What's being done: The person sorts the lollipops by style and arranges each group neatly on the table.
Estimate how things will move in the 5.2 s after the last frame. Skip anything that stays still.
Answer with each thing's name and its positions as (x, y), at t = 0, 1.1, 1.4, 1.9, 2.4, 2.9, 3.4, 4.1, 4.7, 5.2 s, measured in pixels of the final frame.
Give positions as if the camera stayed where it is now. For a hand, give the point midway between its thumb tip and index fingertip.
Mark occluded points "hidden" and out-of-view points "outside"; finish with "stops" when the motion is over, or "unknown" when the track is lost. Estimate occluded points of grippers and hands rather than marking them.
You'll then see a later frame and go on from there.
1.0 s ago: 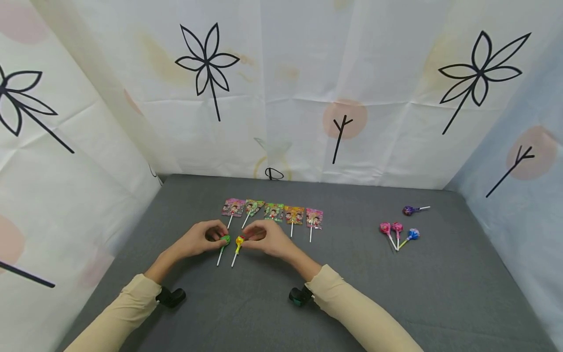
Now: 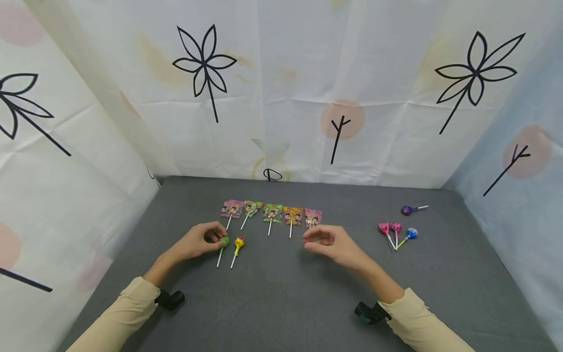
pink round lollipop: (385, 232) (385, 232) (385, 232) (385, 232) (385, 232) (385, 230) (383, 234) (386, 232) (384, 234) (373, 236)
right hand: (304, 244) (402, 238) (406, 237) (394, 226) (383, 225) (380, 228) (379, 231) (383, 229) (381, 230) (371, 232)

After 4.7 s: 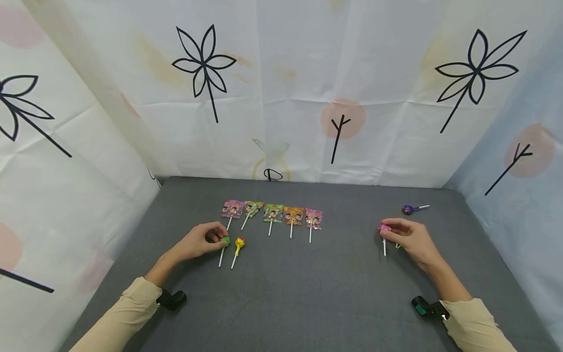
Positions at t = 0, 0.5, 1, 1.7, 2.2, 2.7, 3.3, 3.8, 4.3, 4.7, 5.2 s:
pink round lollipop: (384, 234) (374, 236) (364, 235) (339, 236) (307, 242) (274, 248) (254, 248) stops
right hand: (382, 230) (372, 232) (364, 230) (338, 233) (306, 239) (273, 246) (252, 246) (247, 246) (247, 246) (250, 245) (278, 238)

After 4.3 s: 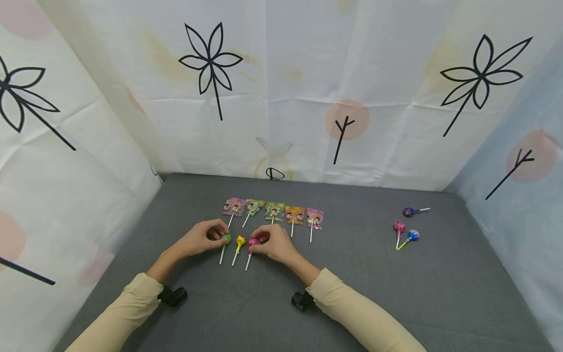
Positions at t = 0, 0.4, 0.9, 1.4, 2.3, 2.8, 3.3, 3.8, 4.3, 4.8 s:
right hand: (248, 244) (252, 243) (280, 237) (320, 234) (389, 227) (404, 222) (397, 221) (394, 224) stops

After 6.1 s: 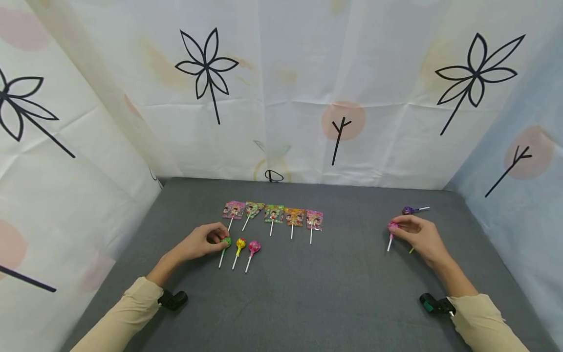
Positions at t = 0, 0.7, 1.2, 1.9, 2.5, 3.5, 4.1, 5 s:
pink round lollipop: (392, 233) (368, 237) (352, 241) (319, 249) (284, 256) (266, 255) (266, 252) (263, 251)
right hand: (391, 227) (368, 232) (351, 239) (318, 247) (283, 253) (265, 251) stops

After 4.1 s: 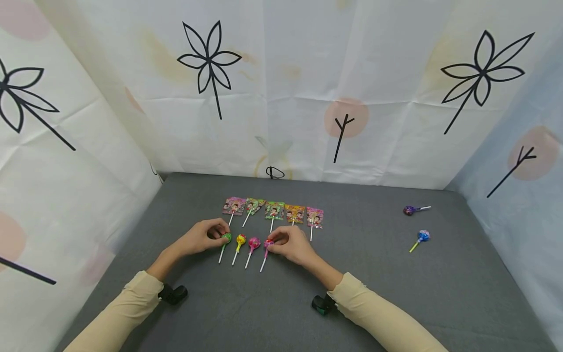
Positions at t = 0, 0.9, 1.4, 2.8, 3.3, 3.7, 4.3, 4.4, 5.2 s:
right hand: (266, 246) (265, 247) (260, 245) (270, 247) (311, 242) (355, 244) (412, 239) (415, 238) (421, 234)

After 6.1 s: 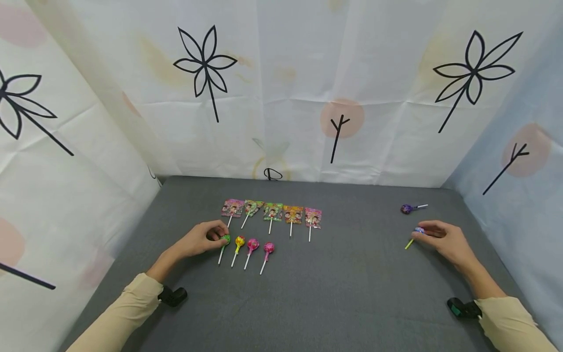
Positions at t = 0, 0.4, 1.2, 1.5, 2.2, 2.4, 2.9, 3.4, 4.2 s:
blue lollipop with yellow stick: (416, 234) (416, 235) (420, 236) (416, 235) (390, 231) (382, 232) (361, 234) (336, 241) (296, 254)
right hand: (418, 231) (418, 232) (423, 233) (419, 232) (390, 226) (382, 227) (361, 231) (336, 238) (295, 251)

